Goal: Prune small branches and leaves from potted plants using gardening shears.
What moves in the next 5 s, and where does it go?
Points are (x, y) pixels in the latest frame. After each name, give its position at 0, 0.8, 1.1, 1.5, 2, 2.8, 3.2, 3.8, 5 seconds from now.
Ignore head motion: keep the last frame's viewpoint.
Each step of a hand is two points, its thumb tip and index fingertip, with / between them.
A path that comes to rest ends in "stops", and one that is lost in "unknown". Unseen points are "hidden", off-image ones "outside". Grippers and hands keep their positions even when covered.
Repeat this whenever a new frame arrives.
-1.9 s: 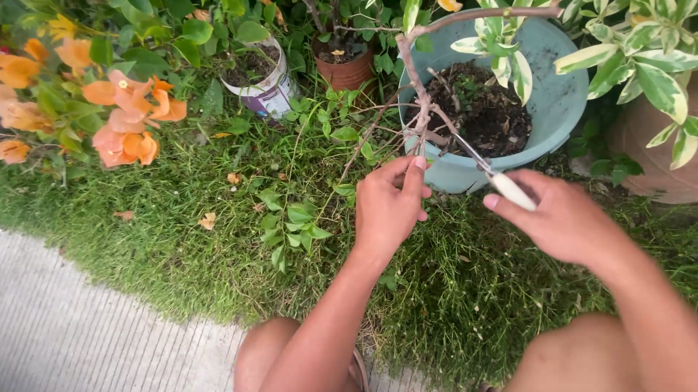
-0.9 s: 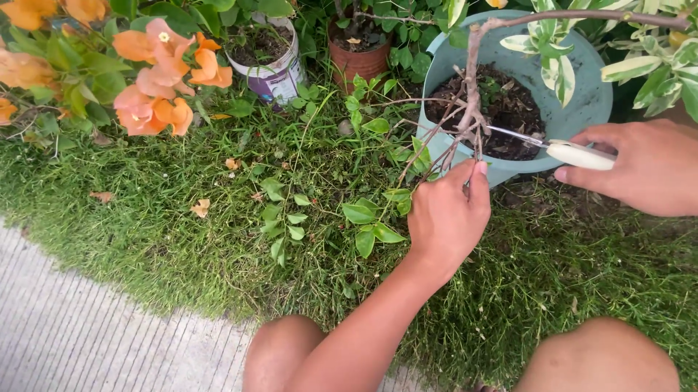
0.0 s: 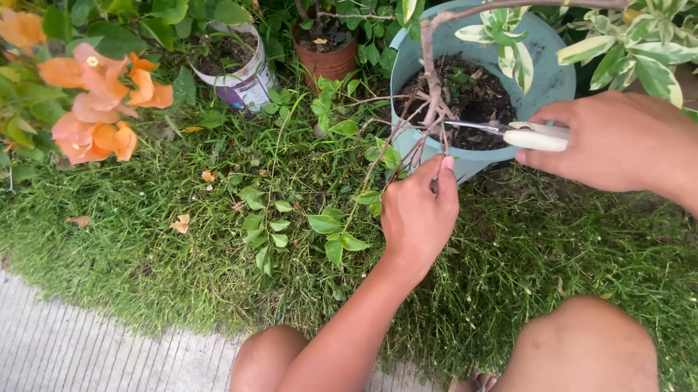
white-handled pruning shears: (510, 133) (502, 128) (501, 125) (497, 126) (501, 127) (495, 130) (511, 148) (467, 175) (432, 197)
small bare twig: (444, 142) (443, 144) (443, 144) (441, 144) (441, 145) (441, 148) (466, 183) (412, 232) hidden
left hand: (448, 161)/(446, 160) (446, 164)/(443, 160) (447, 164)/(446, 163) (445, 163)/(443, 164) (444, 164)/(442, 166) (445, 168)/(444, 172) (466, 203)/(459, 213) (408, 251)/(405, 249) (350, 232)/(351, 228)
right hand: (523, 164)/(541, 133) (531, 154)/(541, 120) (522, 143)/(544, 114) (524, 135)/(553, 120) (527, 146)/(557, 128) (505, 150)/(553, 137) (509, 168)/(533, 175) (471, 189)/(479, 206) (440, 202)/(410, 220)

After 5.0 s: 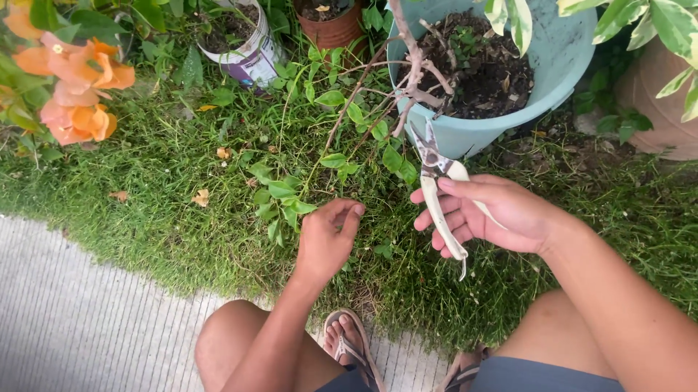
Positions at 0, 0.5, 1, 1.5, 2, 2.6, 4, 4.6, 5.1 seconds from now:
white-handled pruning shears: (438, 174) (428, 159) (434, 152) (454, 198) (445, 206) (438, 209) (493, 192) (497, 120) (490, 109)
left hand: (357, 210)/(359, 207) (371, 211)/(374, 207) (375, 211)/(377, 206) (375, 212)/(378, 208) (371, 204)/(379, 202) (367, 194)/(378, 194) (399, 191)/(401, 169) (390, 128)/(381, 128) (389, 115)/(384, 119)
right hand: (446, 179)/(416, 198) (431, 160)/(409, 189) (432, 156)/(428, 186) (448, 214)/(434, 222) (439, 225)/(427, 220) (427, 224)/(421, 220) (485, 212)/(502, 222) (501, 143)/(533, 135) (489, 135)/(528, 131)

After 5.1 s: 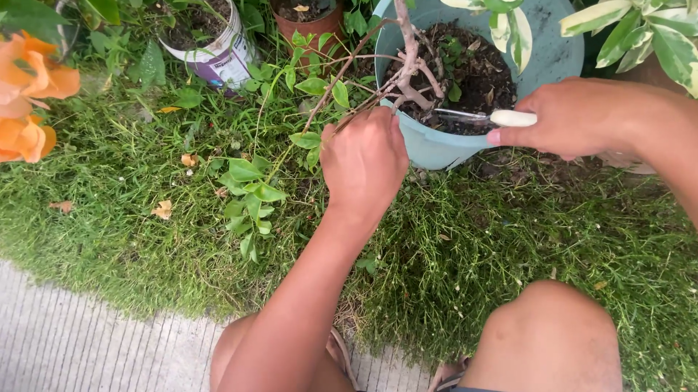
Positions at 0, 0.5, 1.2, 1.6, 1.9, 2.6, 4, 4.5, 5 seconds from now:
white-handled pruning shears: (491, 119) (481, 117) (480, 127) (477, 135) (485, 132) (470, 204) (451, 185) (467, 215) hidden
left hand: (392, 122)/(386, 126) (392, 124)/(387, 128) (390, 126)/(385, 131) (391, 124)/(386, 130) (390, 125)/(384, 132) (414, 217)/(413, 201) (427, 217)/(429, 195) (351, 215)/(335, 176) unknown
right hand: (491, 145)/(526, 142) (480, 139)/(518, 141) (478, 145)/(524, 154) (472, 153)/(517, 164) (479, 151)/(512, 168) (468, 218)/(473, 229) (452, 196)/(430, 181) unknown

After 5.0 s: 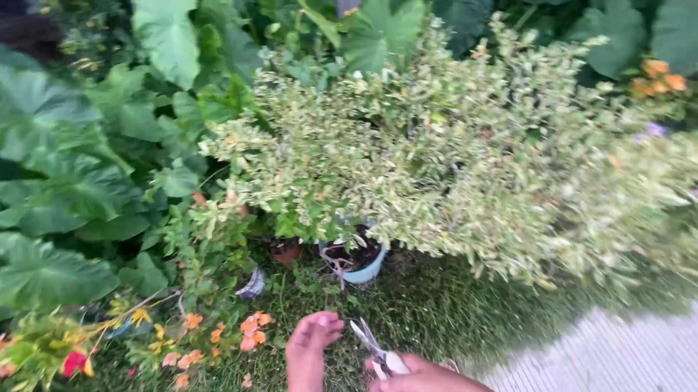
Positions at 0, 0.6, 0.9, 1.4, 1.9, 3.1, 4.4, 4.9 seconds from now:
white-handled pruning shears: (382, 358) (423, 339) (466, 358) (447, 362) (432, 369) (688, 327) (589, 314) (579, 295)
left hand: (325, 317)/(332, 314) (431, 381)/(409, 339) outside/(456, 348) (475, 378)/(464, 366) (459, 384)/(451, 377) outside/(691, 335) (616, 321)/(581, 312) (601, 294)/(571, 293)
right hand: (383, 379)/(371, 367) (410, 344)/(409, 333) (456, 367)/(449, 349) (519, 391)/(494, 366) (531, 355)/(514, 339) outside outside/(692, 295) (613, 258)/(600, 256)

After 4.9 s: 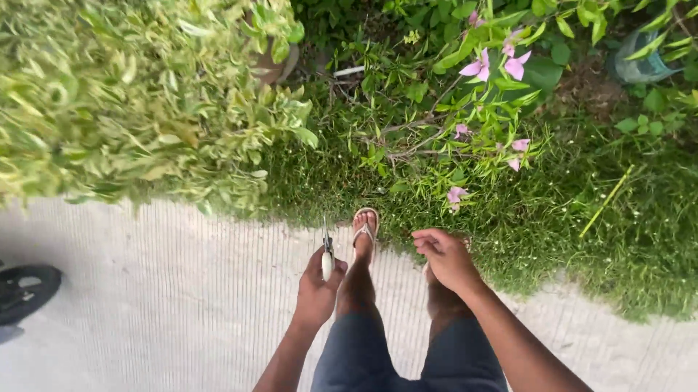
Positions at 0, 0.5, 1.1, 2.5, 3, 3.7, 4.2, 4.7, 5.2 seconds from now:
white-handled pruning shears: (327, 253) (327, 220) (308, 189) (279, 178) (267, 177) (265, 168) stops
pink-flowered plant in a small blue pot with white strap: (351, 82) (351, 82) (351, 82) (311, 117) (327, 119) (329, 130) (329, 130) (329, 130) (321, 130)
left hand: (341, 266)/(331, 248) (340, 228)/(337, 220) (319, 195)/(320, 187) (288, 183)/(289, 172) (278, 182)/(279, 178) (277, 176)/(271, 165) stops
right hand: (421, 245)/(415, 235) (370, 205)/(367, 200) (362, 116)/(360, 115) (353, 116)/(350, 118) (367, 132)/(366, 126) (372, 158)/(370, 147) (357, 166)/(357, 149) (342, 192)/(349, 189) (334, 131)/(335, 127)

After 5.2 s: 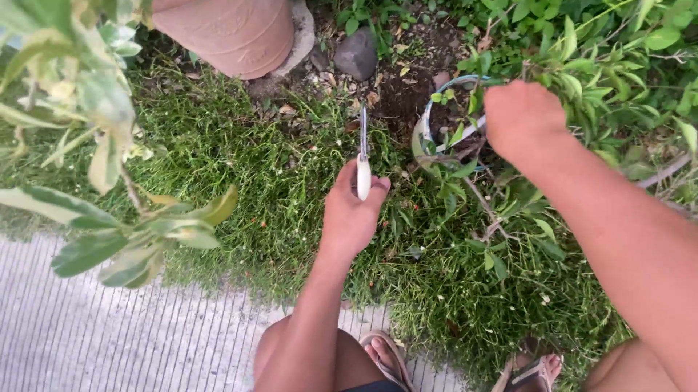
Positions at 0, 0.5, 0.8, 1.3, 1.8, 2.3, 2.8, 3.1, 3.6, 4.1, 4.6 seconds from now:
white-handled pruning shears: (363, 163) (359, 162) (361, 161) (346, 157) (388, 180) (519, 240) (558, 323) (602, 343) (627, 356) outside outside
left hand: (385, 183)/(364, 164) (380, 182)/(350, 159) (382, 180)/(355, 159) (368, 178)/(352, 156) (420, 194)/(423, 185) (549, 272)/(543, 242) (587, 355)/(574, 326) (631, 371)/(601, 338) (668, 385)/(615, 347) outside outside
right hand: (504, 122)/(502, 118) (484, 113)/(492, 102) (480, 106)/(489, 95) (488, 139)/(481, 124) (529, 308)/(516, 281) (597, 317)/(570, 291) (689, 293)/(671, 275) outside outside outside outside

